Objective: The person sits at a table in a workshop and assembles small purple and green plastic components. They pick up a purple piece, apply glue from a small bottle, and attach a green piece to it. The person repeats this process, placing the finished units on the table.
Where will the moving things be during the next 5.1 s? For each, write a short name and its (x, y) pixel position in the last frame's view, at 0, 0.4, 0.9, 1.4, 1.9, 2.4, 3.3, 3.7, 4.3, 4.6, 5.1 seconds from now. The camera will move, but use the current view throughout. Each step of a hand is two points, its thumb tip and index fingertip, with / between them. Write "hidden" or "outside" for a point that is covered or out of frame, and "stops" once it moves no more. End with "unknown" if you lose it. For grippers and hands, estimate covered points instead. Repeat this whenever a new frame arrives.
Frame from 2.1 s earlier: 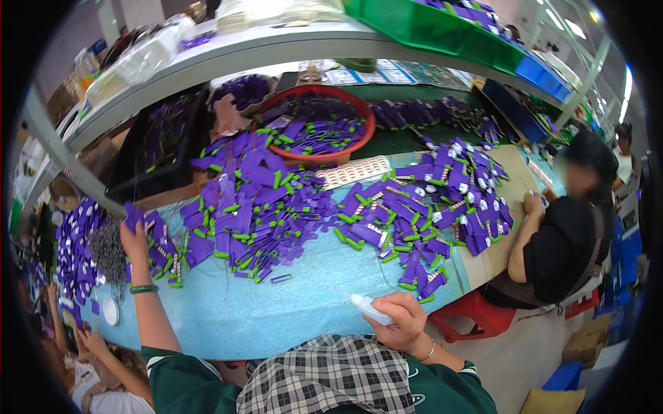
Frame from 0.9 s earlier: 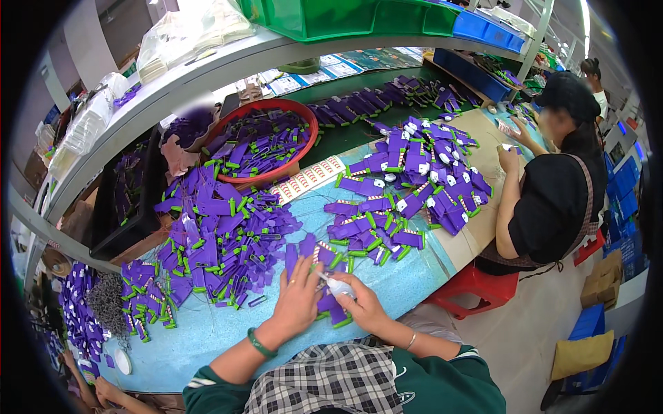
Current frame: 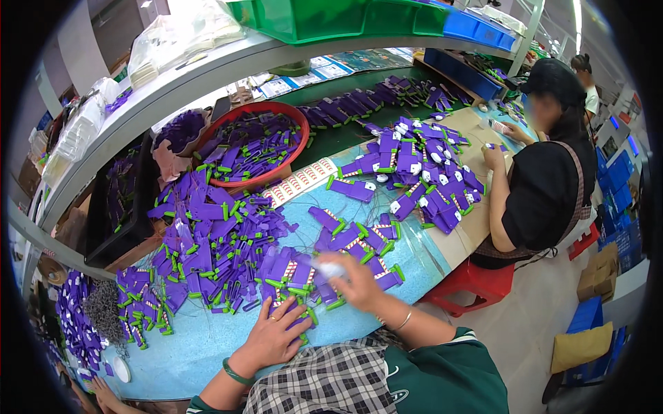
small white glue bottle: (330, 270) (354, 251) (385, 248) (393, 264) (375, 264) (363, 276) (340, 295) (321, 309) (305, 320) stops
heap of striped purple and green wings: (323, 269) (316, 279) (287, 287) stops
stack of purple and green plastic wings: hidden hidden hidden (249, 317) (268, 347) (287, 340) (252, 320) (262, 324) (266, 324) (273, 321) (277, 322)
left hand: (299, 340)/(309, 322) (286, 340)/(295, 324) (265, 333)/(259, 320) (253, 332)/(250, 316) (259, 332)/(248, 323) (302, 350)/(283, 324) (259, 336)/(246, 323) (263, 337)/(250, 325) (277, 330)/(278, 314) (286, 333)/(285, 314) (289, 335)/(287, 317)
right hand: (326, 280)/(325, 260) (354, 259)/(356, 242) (378, 254)/(382, 229) (390, 269)/(386, 252) (371, 272)/(370, 257) (359, 283)/(359, 268) (333, 309)/(329, 287) (318, 323)/(309, 300) (304, 325)/(296, 310) (314, 325)/(301, 318) (314, 325)/(296, 318)

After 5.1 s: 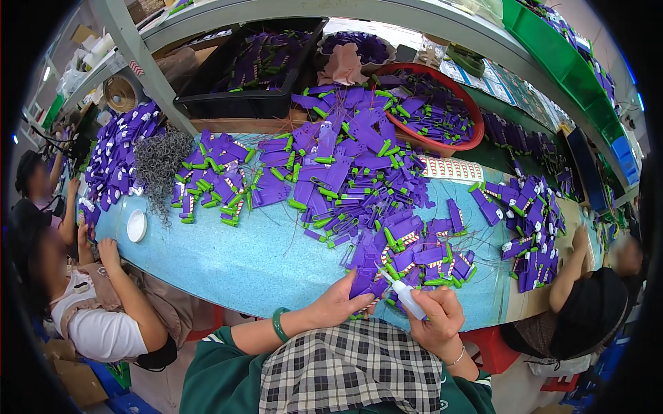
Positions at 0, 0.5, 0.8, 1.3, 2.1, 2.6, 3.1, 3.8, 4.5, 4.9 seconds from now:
stack of purple and green plastic wings: (367, 279) (368, 278) (370, 278) (370, 277) (365, 276) (366, 270) (355, 263) (355, 261) (359, 262) (222, 161)
left hand: (372, 298)/(377, 279) (373, 292)/(373, 268) (373, 292)/(374, 262) (374, 291)/(373, 261) (372, 285)/(378, 259) (373, 280)/(370, 249) (364, 272)/(364, 244) (363, 276)/(362, 250) (364, 277)/(360, 249) (229, 172)/(219, 158)

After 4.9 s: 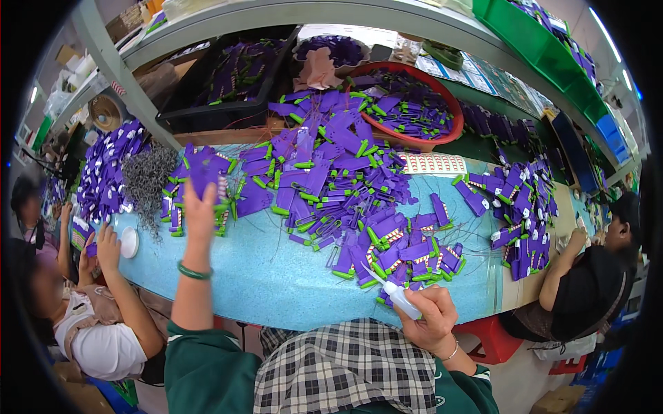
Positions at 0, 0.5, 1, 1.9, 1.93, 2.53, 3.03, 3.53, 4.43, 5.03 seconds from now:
small white glue bottle: (401, 300) (408, 302) (433, 306) (415, 307) (414, 307) (411, 308) (403, 309) (402, 295) (396, 297) (393, 299)
stack of purple and green plastic wings: hidden hidden (345, 227) (329, 259) (328, 259) (337, 252) (330, 268) (354, 275) (357, 275) (349, 270)
left hand: (212, 185)/(201, 171) (359, 212)/(363, 183) (357, 239)/(361, 231) (319, 281)/(314, 267) (317, 281)/(312, 267) (340, 273)/(333, 258) (332, 281)/(326, 265) (362, 291)/(366, 274) (360, 289)/(359, 265) (355, 286)/(360, 265)
right hand: (396, 304)/(405, 293) (400, 307)/(412, 295) (419, 307)/(438, 300) (406, 310)/(420, 301) (407, 309)/(420, 301) (404, 311)/(417, 302) (397, 313)/(408, 303) (398, 301)/(406, 288) (395, 301)/(399, 290) (392, 304)/(397, 292)

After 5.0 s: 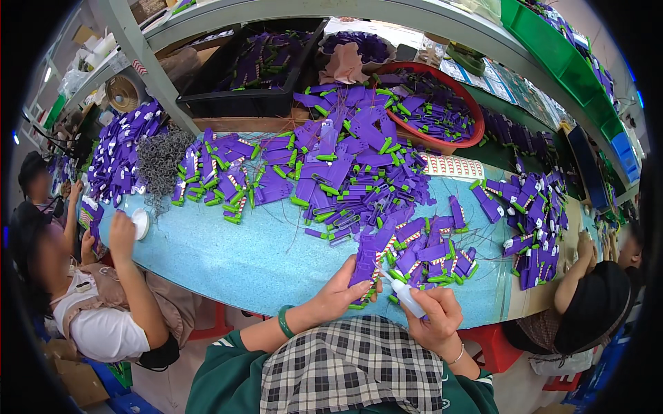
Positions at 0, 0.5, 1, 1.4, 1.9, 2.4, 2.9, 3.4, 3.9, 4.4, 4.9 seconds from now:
small white glue bottle: (407, 298) (408, 303) (405, 302) (403, 303) (403, 305) (398, 305) (405, 303) (413, 302) (425, 303) (439, 305) (436, 308)
stack of purple and green plastic wings: (366, 266) (367, 265) (367, 265) (360, 258) (360, 255) (361, 256) (312, 219) hidden hidden hidden hidden
stack of purple and green plastic wings: hidden hidden hidden hidden hidden hidden hidden hidden (381, 236) (371, 262) (392, 225)
left hand: (371, 282)/(376, 262) (372, 281)/(371, 255) (371, 282)/(371, 256) (367, 276)/(371, 252) (367, 272)/(364, 247) (364, 272)/(357, 242) (324, 234)/(319, 215) (260, 165)/(246, 144) (375, 228)/(375, 224) (360, 259)/(375, 250) (389, 235)/(389, 229)
right hand: (406, 303)/(413, 291) (407, 306)/(413, 294) (406, 305)/(410, 294) (399, 308)/(405, 295) (406, 308)/(407, 296) (404, 309)/(401, 296) (400, 308)/(409, 296) (407, 304)/(419, 294) (416, 308)/(432, 297) (430, 308)/(447, 300) (427, 310)/(444, 304)

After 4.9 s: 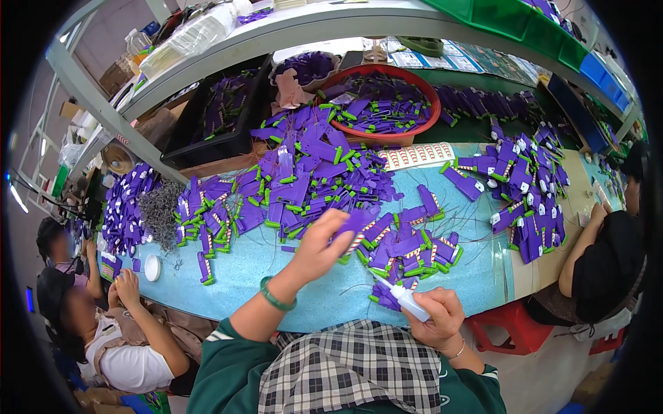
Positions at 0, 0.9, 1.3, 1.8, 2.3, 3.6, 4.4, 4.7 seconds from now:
small white glue bottle: (409, 302) (406, 300) (404, 300) (398, 289) (389, 289) (382, 295) stops
stack of purple and green plastic wings: (352, 228) (365, 224) (357, 233) (355, 272) (350, 275) (339, 265) (348, 263) (348, 262)
left hand: (351, 238)/(352, 232) (359, 244)/(356, 228) (360, 249)/(359, 228) (364, 284)/(372, 263) (357, 291)/(367, 271) (345, 279)/(353, 255) (355, 278)/(351, 253) (353, 275)/(346, 250)
right hand: (404, 305)/(414, 296) (400, 306)/(411, 293) (399, 306)/(408, 294) (398, 294)/(401, 282) (393, 293)/(388, 280) (383, 299)/(381, 287) stops

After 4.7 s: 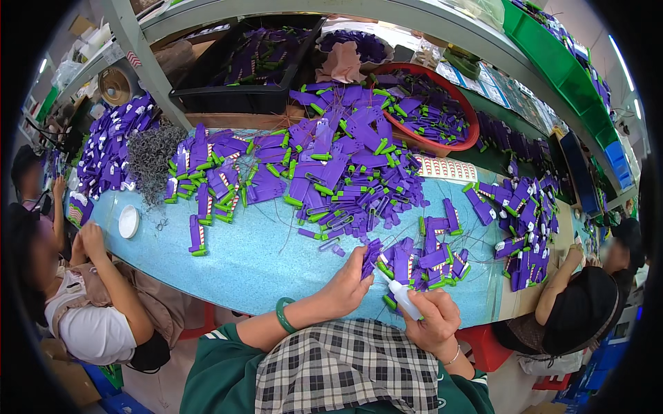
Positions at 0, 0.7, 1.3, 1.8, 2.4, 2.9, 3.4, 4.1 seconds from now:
small white glue bottle: (405, 299) (401, 302) (399, 305) (407, 303) (434, 306) (437, 309) (441, 310) (466, 315)
stack of purple and green plastic wings: (370, 260) (363, 255) (362, 253) (305, 206) hidden hidden hidden hidden
stack of purple and green plastic wings: hidden hidden hidden hidden hidden (378, 242) (403, 254) (346, 192)
left hand: (372, 273)/(371, 247) (372, 278)/(379, 251) (367, 265)/(364, 240) (317, 227)/(313, 204) (338, 199)/(323, 183) (382, 253)/(379, 233) (398, 269)/(402, 253) (357, 203)/(352, 187)
right hand: (402, 305)/(410, 293) (400, 305)/(405, 294) (397, 308)/(402, 297) (402, 305)/(413, 296) (425, 308)/(442, 301) (429, 309)/(447, 302) (432, 310)/(451, 304) (452, 312)/(476, 309)

